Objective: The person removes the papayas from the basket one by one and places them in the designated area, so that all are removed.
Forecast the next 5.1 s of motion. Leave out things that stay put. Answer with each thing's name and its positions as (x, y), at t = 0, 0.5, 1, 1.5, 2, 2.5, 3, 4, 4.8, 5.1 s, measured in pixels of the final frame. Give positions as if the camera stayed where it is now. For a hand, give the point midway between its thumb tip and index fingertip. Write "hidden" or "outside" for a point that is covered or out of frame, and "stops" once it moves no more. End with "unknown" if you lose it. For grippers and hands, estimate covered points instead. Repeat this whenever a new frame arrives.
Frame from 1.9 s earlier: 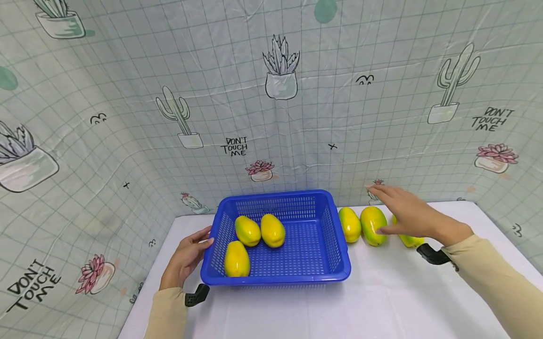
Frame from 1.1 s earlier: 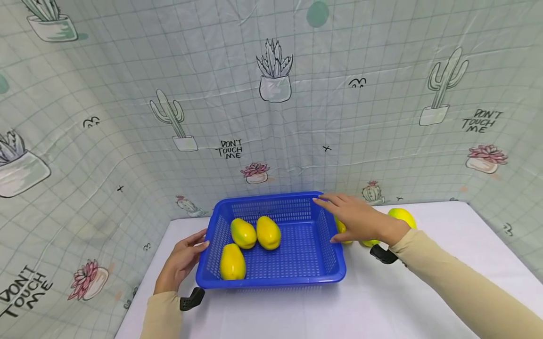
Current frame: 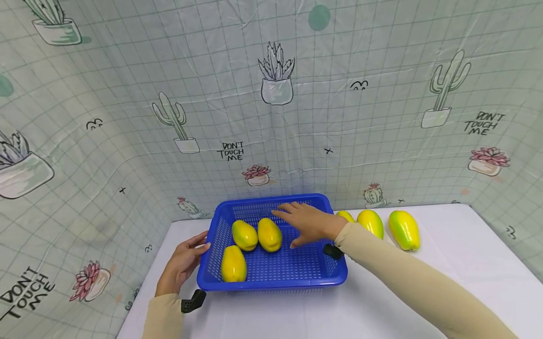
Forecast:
yellow papaya: (270, 234) (270, 234) (270, 235) (270, 237) (270, 241) (271, 246) (278, 242) (313, 221) (360, 218) (381, 219)
right hand: (283, 228) (274, 233) (271, 235) (271, 237) (270, 242) (271, 247) (278, 243) (310, 222) (357, 220) (378, 221)

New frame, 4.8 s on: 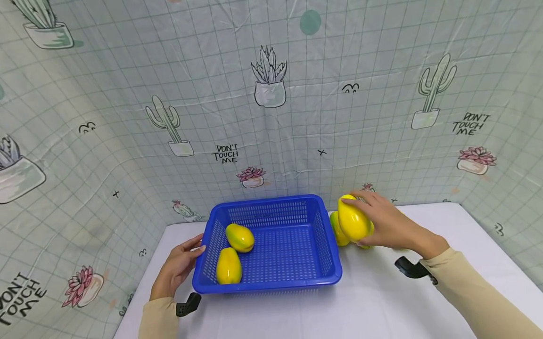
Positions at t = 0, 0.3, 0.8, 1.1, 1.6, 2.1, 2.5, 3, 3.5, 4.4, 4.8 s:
yellow papaya: (354, 218) (374, 218) (405, 218) (415, 218) (428, 218) (430, 227) (428, 230) (426, 229) (428, 229) (422, 226) (422, 226)
right hand: (351, 220) (371, 220) (399, 221) (410, 221) (423, 220) (425, 228) (424, 230) (423, 229) (423, 229) (421, 225) (415, 215)

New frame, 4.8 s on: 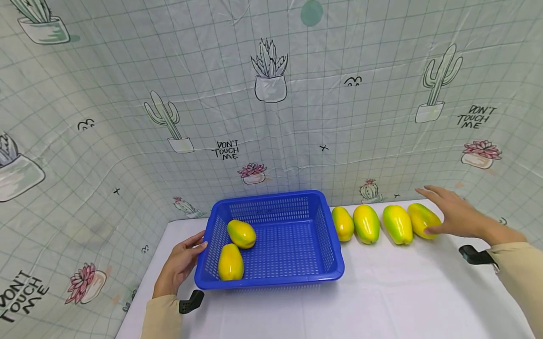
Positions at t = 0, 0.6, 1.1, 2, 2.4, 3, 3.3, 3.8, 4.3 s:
right hand: (418, 211) (384, 201) (348, 204) (294, 220) (279, 224) (265, 227) (259, 229) (249, 233) (243, 237)

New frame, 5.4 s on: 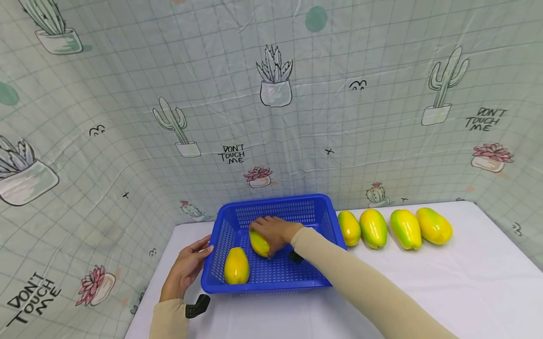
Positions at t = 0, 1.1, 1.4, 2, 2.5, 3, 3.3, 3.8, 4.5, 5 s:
yellow-green papaya: (260, 242) (285, 229) (297, 221) (326, 211) (357, 216) (370, 233) (371, 246) (372, 260) stops
right hand: (261, 243) (283, 230) (294, 223) (322, 213) (352, 216) (364, 232) (365, 243) (365, 258) (364, 264) (364, 263)

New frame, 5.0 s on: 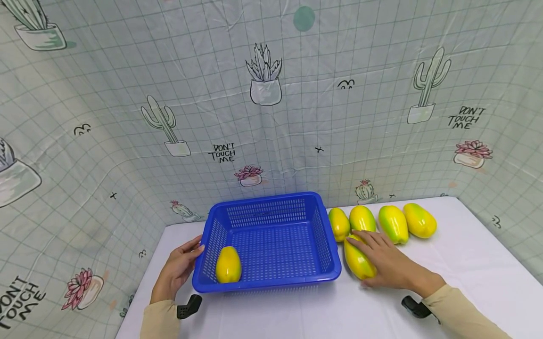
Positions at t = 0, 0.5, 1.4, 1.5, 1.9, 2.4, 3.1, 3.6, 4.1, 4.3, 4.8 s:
yellow papaya: (228, 265) (228, 265) (228, 265) (228, 265) (228, 265) (228, 265) (228, 265) (228, 265) (227, 266) (227, 267) (241, 249)
right hand: (354, 258) (351, 259) (332, 222) (322, 223) (286, 229) (260, 236) (237, 253) (232, 261) (230, 267) (231, 267) (241, 248)

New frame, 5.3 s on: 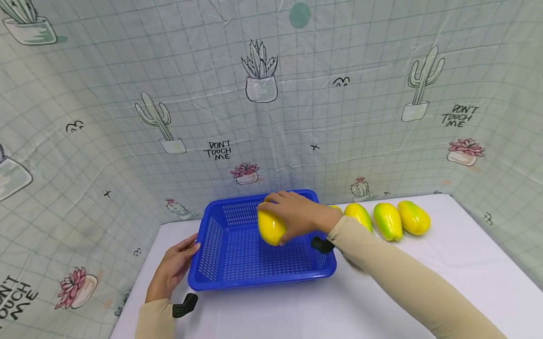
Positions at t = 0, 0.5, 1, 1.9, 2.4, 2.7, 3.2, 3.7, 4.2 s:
yellow papaya: (272, 224) (309, 211) (342, 210) (387, 228) (405, 239) (413, 245) (418, 250) (416, 251) (412, 250)
right hand: (271, 226) (308, 211) (342, 210) (384, 229) (401, 240) (410, 245) (414, 250) stops

